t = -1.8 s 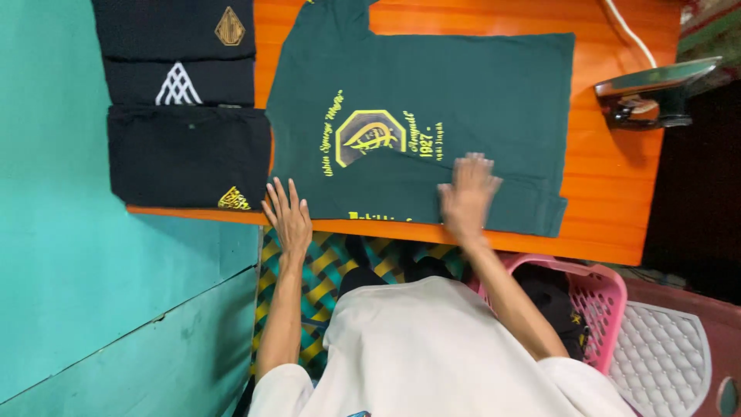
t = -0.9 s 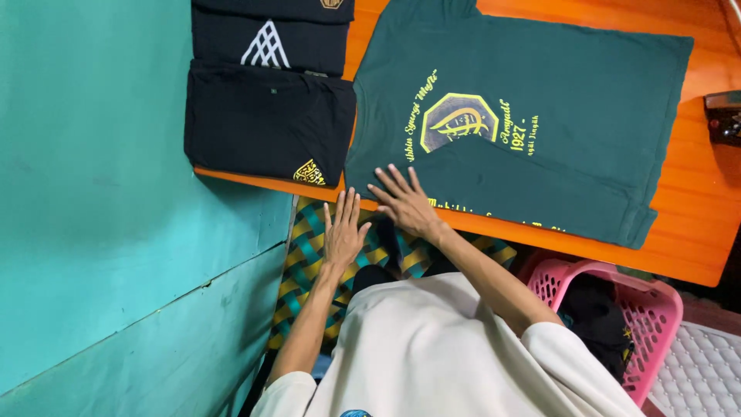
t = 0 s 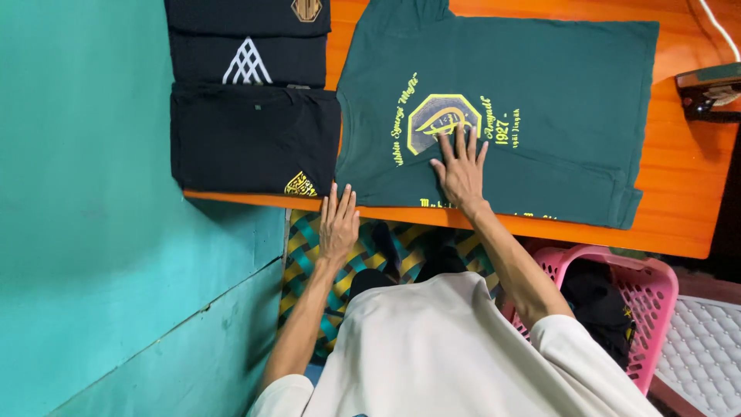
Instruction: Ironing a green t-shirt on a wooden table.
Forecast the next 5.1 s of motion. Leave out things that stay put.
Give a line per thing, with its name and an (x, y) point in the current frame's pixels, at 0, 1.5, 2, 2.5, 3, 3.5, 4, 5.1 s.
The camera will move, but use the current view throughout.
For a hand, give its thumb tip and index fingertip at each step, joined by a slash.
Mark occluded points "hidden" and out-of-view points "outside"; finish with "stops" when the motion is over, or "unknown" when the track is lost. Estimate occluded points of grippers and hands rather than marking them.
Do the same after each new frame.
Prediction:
left hand: (358, 212)/(353, 191) (466, 192)/(467, 156) (508, 205)/(512, 172) (529, 210)/(535, 179) (492, 196)/(492, 165) (371, 197)/(354, 175) (371, 201)/(351, 176) (368, 214)/(355, 193)
right hand: (432, 160)/(441, 131) (556, 205)/(576, 179) (534, 204)/(552, 177) (531, 207)/(548, 180) (512, 206)/(528, 176) (445, 196)/(450, 165) (452, 162)/(469, 133) (428, 167)/(433, 139)

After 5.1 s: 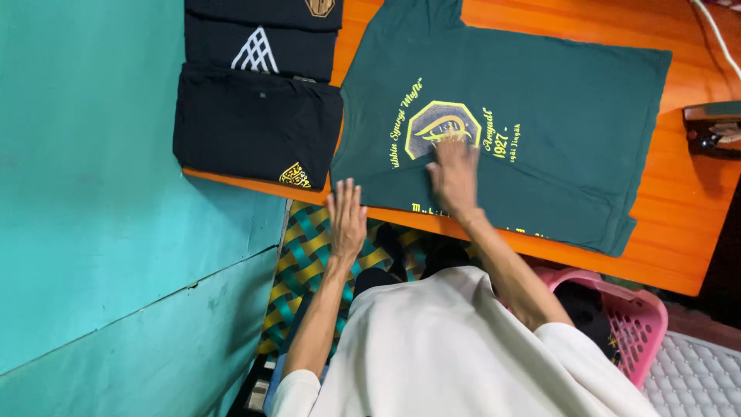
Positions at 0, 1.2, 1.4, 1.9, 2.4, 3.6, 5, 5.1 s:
left hand: (364, 206)/(354, 184) (388, 201)/(374, 170) (392, 203)/(373, 169) (394, 202)/(374, 167) (416, 181)/(416, 159) (456, 203)/(463, 158) (517, 244)/(521, 233) (521, 250)/(525, 238)
right hand: (428, 165)/(436, 138) (459, 143)/(463, 140) (417, 170)/(412, 154) (429, 176)/(434, 148) (459, 176)/(464, 153) (515, 191)/(545, 167) (595, 249)/(595, 268) (593, 249)/(591, 266)

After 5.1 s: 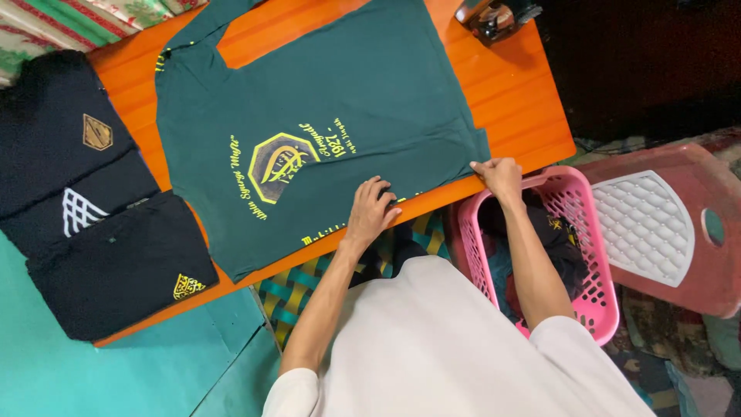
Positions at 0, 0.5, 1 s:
left hand: (398, 210)/(391, 199) (394, 199)/(390, 197) (401, 180)/(393, 158)
right hand: (470, 162)/(482, 175) (472, 159)/(483, 167) (428, 158)/(424, 139)

